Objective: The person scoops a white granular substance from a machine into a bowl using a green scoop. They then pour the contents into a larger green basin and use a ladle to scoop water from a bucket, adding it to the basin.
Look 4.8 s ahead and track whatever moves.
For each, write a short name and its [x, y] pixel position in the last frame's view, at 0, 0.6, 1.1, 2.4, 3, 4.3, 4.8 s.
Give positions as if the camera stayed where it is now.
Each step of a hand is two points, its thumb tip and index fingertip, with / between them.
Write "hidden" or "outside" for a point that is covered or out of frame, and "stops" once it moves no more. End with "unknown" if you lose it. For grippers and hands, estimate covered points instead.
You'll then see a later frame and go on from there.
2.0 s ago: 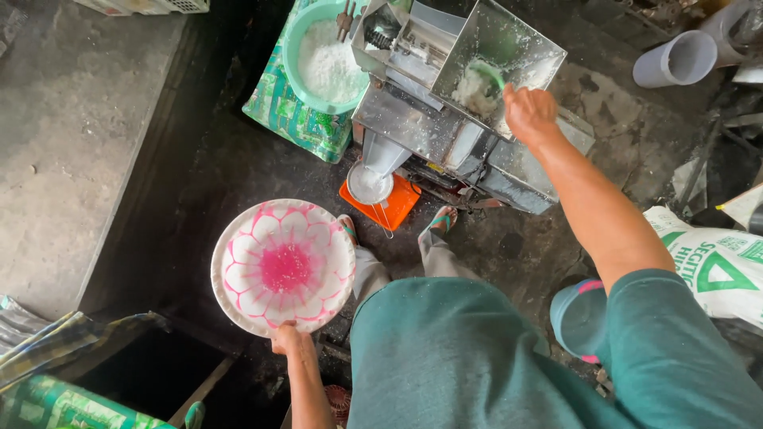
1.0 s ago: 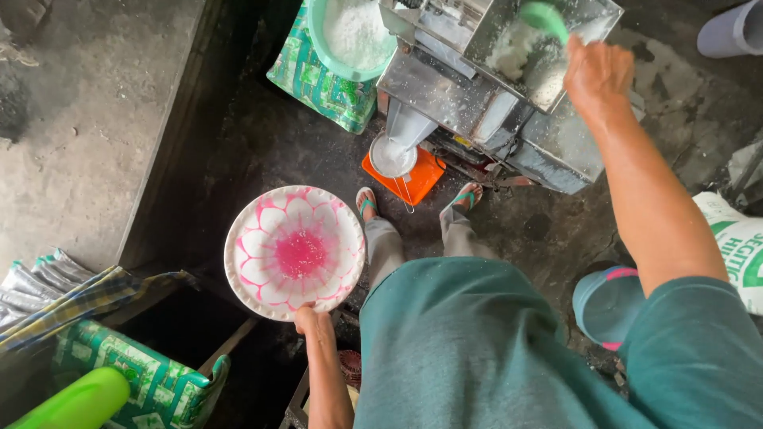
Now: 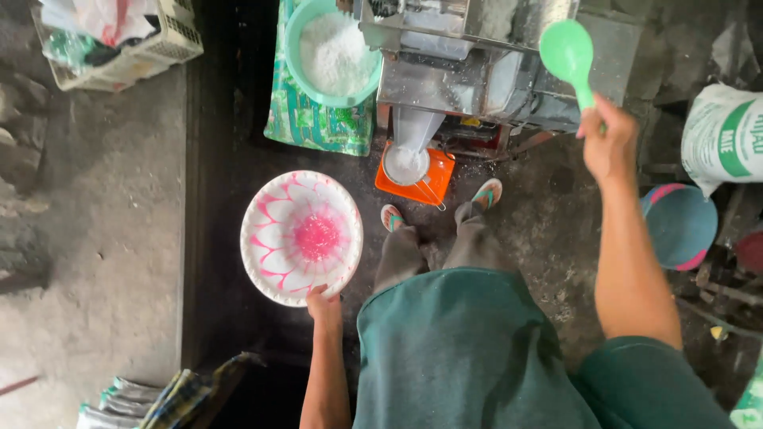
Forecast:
white bowl with pink flower pattern: [302, 238] [313, 273] [284, 288] [186, 272] [188, 275] [168, 310] [170, 304]
green plastic scoop: [570, 62] [487, 266] [485, 344] [403, 299] [385, 287] [373, 282] [368, 284]
left hand: [326, 285]/[321, 285] [325, 316]/[321, 321] [306, 334]/[300, 326] [204, 309]/[213, 305] [204, 313]/[213, 310] [185, 344]/[191, 351] [184, 344]/[191, 347]
right hand: [590, 107]/[577, 116] [498, 290]/[496, 283] [488, 365]/[488, 360] [388, 325]/[398, 322] [375, 313]/[380, 309] [369, 313]/[373, 312] [364, 314]/[368, 315]

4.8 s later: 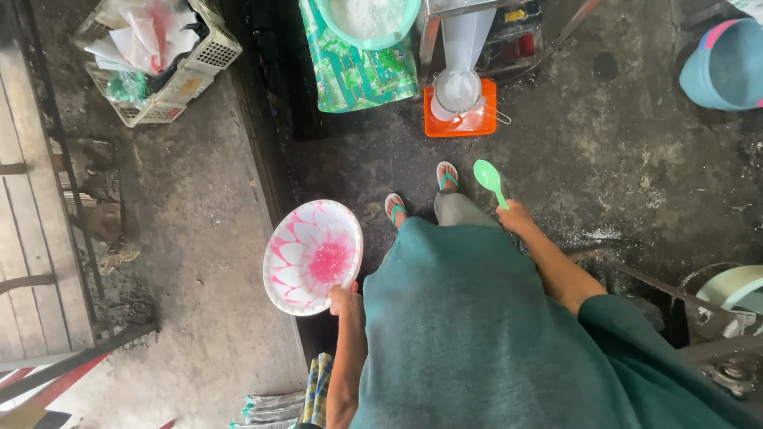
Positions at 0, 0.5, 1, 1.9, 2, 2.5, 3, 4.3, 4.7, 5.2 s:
white bowl with pink flower pattern: [312, 257] [314, 261] [298, 258] [304, 238] [309, 238] [319, 235] [322, 239] [324, 248] [320, 250] [328, 254]
green plastic scoop: [490, 180] [495, 187] [491, 176] [505, 170] [508, 161] [511, 174] [502, 181] [503, 176] stops
left hand: [339, 290]/[344, 295] [336, 290]/[342, 301] [328, 281]/[328, 289] [335, 265]/[336, 266] [338, 268]/[337, 269] [340, 266]/[342, 275] [342, 271]/[343, 276] [344, 276]/[348, 280] [338, 278]/[344, 284] [345, 281]/[352, 289]
right hand: [498, 209]/[500, 212] [499, 215]/[504, 219] [494, 203]/[499, 207] [505, 200]/[506, 205] [507, 192]/[507, 197] [511, 204]/[511, 208] [504, 211]/[504, 217] [506, 205]/[506, 209] stops

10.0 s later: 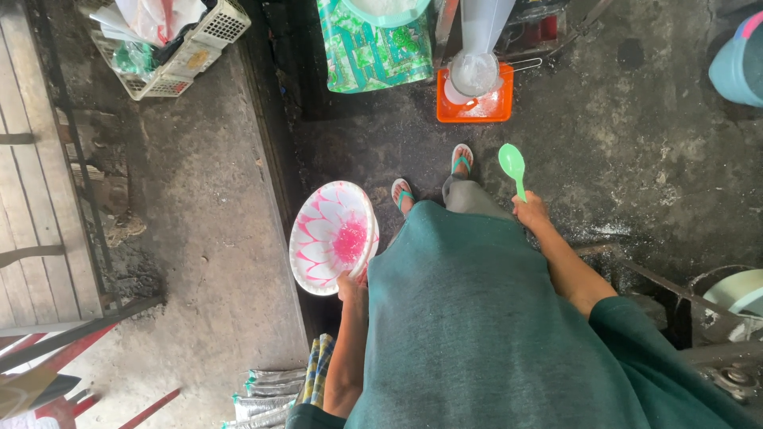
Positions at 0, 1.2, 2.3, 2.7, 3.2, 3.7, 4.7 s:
white bowl with pink flower pattern: [334, 237] [333, 237] [332, 235] [330, 232] [307, 215] [313, 226] [312, 231]
green plastic scoop: [513, 167] [511, 165] [509, 166] [510, 171] [507, 167] [499, 158] [495, 144]
left hand: [350, 267]/[350, 278] [350, 266]/[352, 275] [349, 265]/[349, 274] [343, 263]/[344, 272] [320, 246]/[321, 255] [325, 254]/[327, 264] [325, 259]/[326, 269]
right hand: [514, 198]/[514, 204] [513, 197]/[513, 204] [510, 198]/[510, 206] [510, 202]/[512, 208] [503, 197]/[505, 202] [499, 188]/[503, 193] [497, 177]/[500, 179]

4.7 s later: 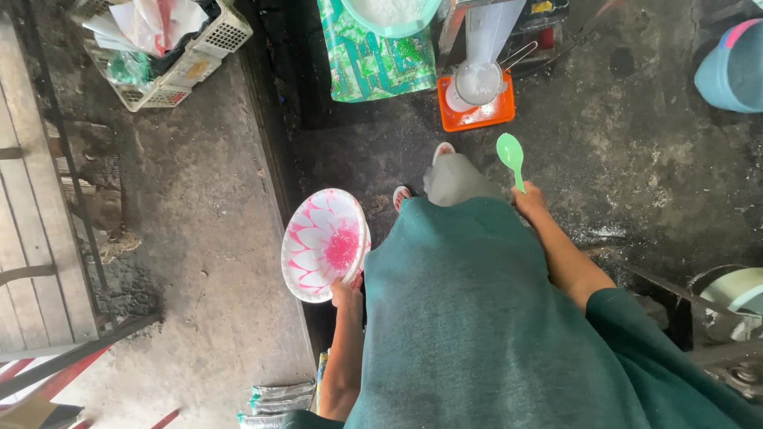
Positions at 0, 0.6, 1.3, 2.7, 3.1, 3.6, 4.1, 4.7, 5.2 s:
white bowl with pink flower pattern: [325, 245] [310, 217] [227, 108] outside outside outside outside outside outside
green plastic scoop: [511, 156] [468, 99] [404, 37] outside outside stops
mint green basin: [390, 7] [390, 7] [390, 7] [390, 7] [397, 15] [393, 12] [391, 46] [394, 115] [459, 112]
left hand: [340, 274]/[341, 284] [333, 244]/[336, 242] [264, 142]/[263, 166] outside outside outside outside outside unknown
right hand: [513, 188]/[514, 190] [478, 132]/[478, 139] [424, 66]/[430, 73] [397, 6]/[407, 6] [422, 4]/[441, 17] [402, 11]/[411, 17] [386, 46]/[395, 45] [389, 107]/[399, 120] [491, 137]/[495, 135]

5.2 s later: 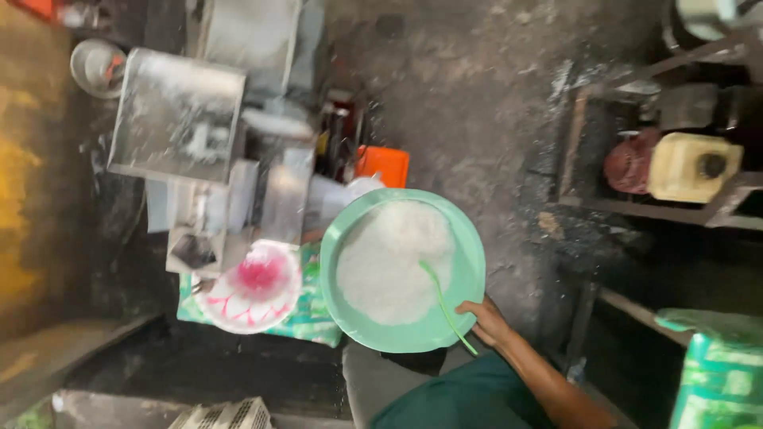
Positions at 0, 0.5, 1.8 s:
mint green basin: [402, 271] [541, 112] outside
right hand: [454, 312]/[449, 290] [603, 165]/[593, 155] outside

